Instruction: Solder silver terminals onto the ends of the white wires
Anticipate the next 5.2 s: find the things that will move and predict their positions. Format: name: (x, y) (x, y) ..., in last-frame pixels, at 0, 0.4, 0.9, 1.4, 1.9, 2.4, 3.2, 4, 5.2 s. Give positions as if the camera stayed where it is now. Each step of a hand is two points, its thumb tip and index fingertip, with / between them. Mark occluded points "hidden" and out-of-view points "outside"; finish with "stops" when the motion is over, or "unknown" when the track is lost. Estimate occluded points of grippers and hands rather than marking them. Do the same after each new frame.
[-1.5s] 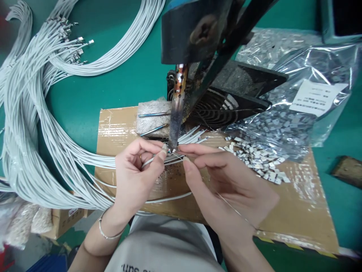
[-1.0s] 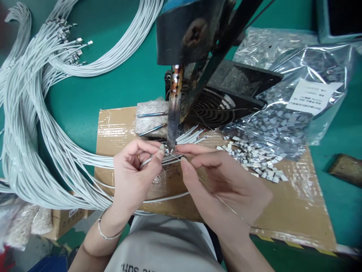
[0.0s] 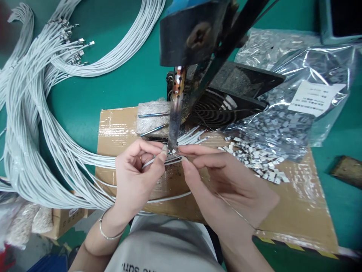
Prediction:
white wire with silver terminal: (148, 162) (148, 163) (148, 163) (148, 163) (149, 163) (149, 163) (149, 163) (162, 199) (154, 219)
thin solder wire: (226, 202) (225, 202) (225, 201) (225, 201) (225, 201) (224, 202) (221, 201) hidden (261, 200)
left hand: (167, 153)/(164, 158) (168, 154)/(164, 158) (170, 154)/(163, 158) (168, 154)/(163, 159) (169, 154)/(163, 159) (170, 154)/(164, 159) (167, 155)/(165, 162) (182, 198)/(181, 205) (173, 231)/(171, 236)
right hand: (184, 162)/(187, 169) (184, 161)/(187, 170) (182, 161)/(186, 168) (183, 161)/(187, 168) (182, 161)/(185, 168) (182, 160)/(185, 167) (182, 159)/(182, 166) outside/(301, 166) (223, 177)/(225, 174)

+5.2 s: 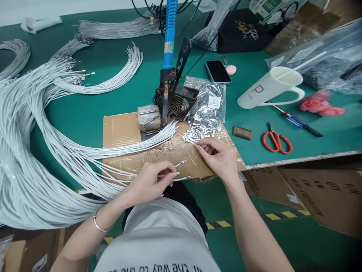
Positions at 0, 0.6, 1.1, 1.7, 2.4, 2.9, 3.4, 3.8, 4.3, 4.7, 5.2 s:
white wire with silver terminal: (163, 176) (173, 175) (173, 175) (173, 175) hidden hidden hidden hidden hidden hidden hidden
white wire: hidden (154, 149) (159, 157) (161, 155) (159, 158) (162, 157) (162, 156) (161, 159) (159, 159) (160, 157) (159, 155)
small silver terminal: hidden (194, 142) (178, 150) (179, 147) (171, 148) (174, 151) (174, 150) (175, 152) (173, 150) (171, 150) (171, 146)
thin solder wire: (214, 150) (216, 149) (199, 155) (201, 151) (193, 151) (194, 152) (193, 152) (193, 150) (194, 151) (191, 159) (193, 148)
left hand: (176, 174)/(176, 179) (169, 142)/(166, 146) (170, 155)/(166, 157) (169, 149)/(171, 157) (169, 150)/(167, 154) (171, 155)/(169, 157) (170, 152)/(168, 155) (172, 154)/(169, 160) (170, 154)/(167, 158) (169, 147)/(168, 156) (170, 149)/(167, 152)
right hand: (195, 144)/(196, 145) (194, 143)/(194, 141) (179, 150)/(178, 152) (181, 148)/(179, 148) (173, 149)/(169, 146) (173, 151)/(171, 153) (173, 149)/(171, 152) (173, 149)/(174, 158) (172, 150)/(173, 155) (171, 150)/(169, 153) (175, 147)/(169, 140)

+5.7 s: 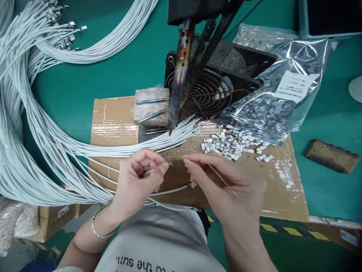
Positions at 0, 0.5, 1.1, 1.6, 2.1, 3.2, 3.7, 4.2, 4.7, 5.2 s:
white wire: (150, 172) (148, 172) (148, 172) (148, 172) (148, 172) (153, 178) (151, 179) (150, 178) stops
small silver terminal: (184, 159) (176, 163) (174, 165) (173, 165) (185, 162) (171, 170) (167, 170) (173, 170) (174, 169) (190, 164)
thin solder wire: (223, 181) (217, 181) (217, 187) (215, 189) (219, 186) (213, 196) (200, 201) (217, 189) (222, 191) (232, 185)
right hand: (186, 160)/(182, 163) (178, 162)/(177, 167) (178, 165)/(174, 167) (175, 166)/(171, 167) (189, 163)/(183, 158) (169, 170)/(169, 174) (164, 173)/(165, 177) (174, 168)/(170, 168) (178, 169)/(174, 171) (190, 162)/(189, 165)

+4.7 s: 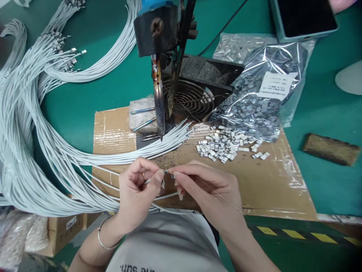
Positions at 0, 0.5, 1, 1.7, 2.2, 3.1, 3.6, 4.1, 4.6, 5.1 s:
white wire: (148, 181) (149, 180) (150, 181) (150, 180) (148, 171) (144, 155) (144, 154) stops
small silver terminal: (169, 172) (184, 167) (172, 173) (172, 172) (173, 161) (166, 142) stops
thin solder wire: (214, 191) (223, 185) (215, 185) (214, 184) (203, 174) (209, 180) (212, 177) (209, 175) stops
left hand: (161, 169)/(158, 177) (164, 170)/(161, 177) (167, 174)/(164, 178) (165, 174)/(161, 179) (164, 164)/(161, 168) (161, 147)/(158, 151) (162, 146)/(158, 148) stops
right hand: (174, 172)/(168, 174) (184, 165)/(183, 167) (174, 167)/(173, 172) (173, 168)/(172, 172) (203, 158)/(187, 146) (179, 157)/(184, 165) (178, 152)/(183, 163) stops

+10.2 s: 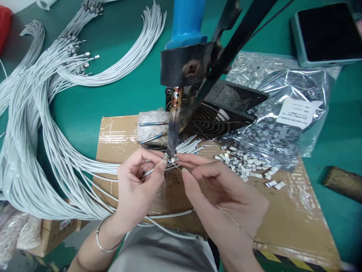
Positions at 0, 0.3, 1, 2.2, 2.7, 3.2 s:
white wire: (148, 173) (148, 173) (149, 172) (147, 172) (148, 178) (167, 235)
small silver terminal: (174, 160) (174, 160) (174, 160) (172, 161) (173, 169) (204, 243)
thin solder wire: (218, 207) (218, 206) (217, 207) (216, 207) (265, 226) hidden
left hand: (168, 159)/(163, 167) (166, 159)/(163, 168) (168, 161)/(166, 169) (166, 161)/(165, 169) (167, 169)/(163, 176) (170, 229)/(171, 240)
right hand: (182, 171)/(187, 183) (182, 171)/(187, 183) (182, 171)/(185, 181) (180, 172)/(181, 179) (230, 168)/(234, 170) unknown

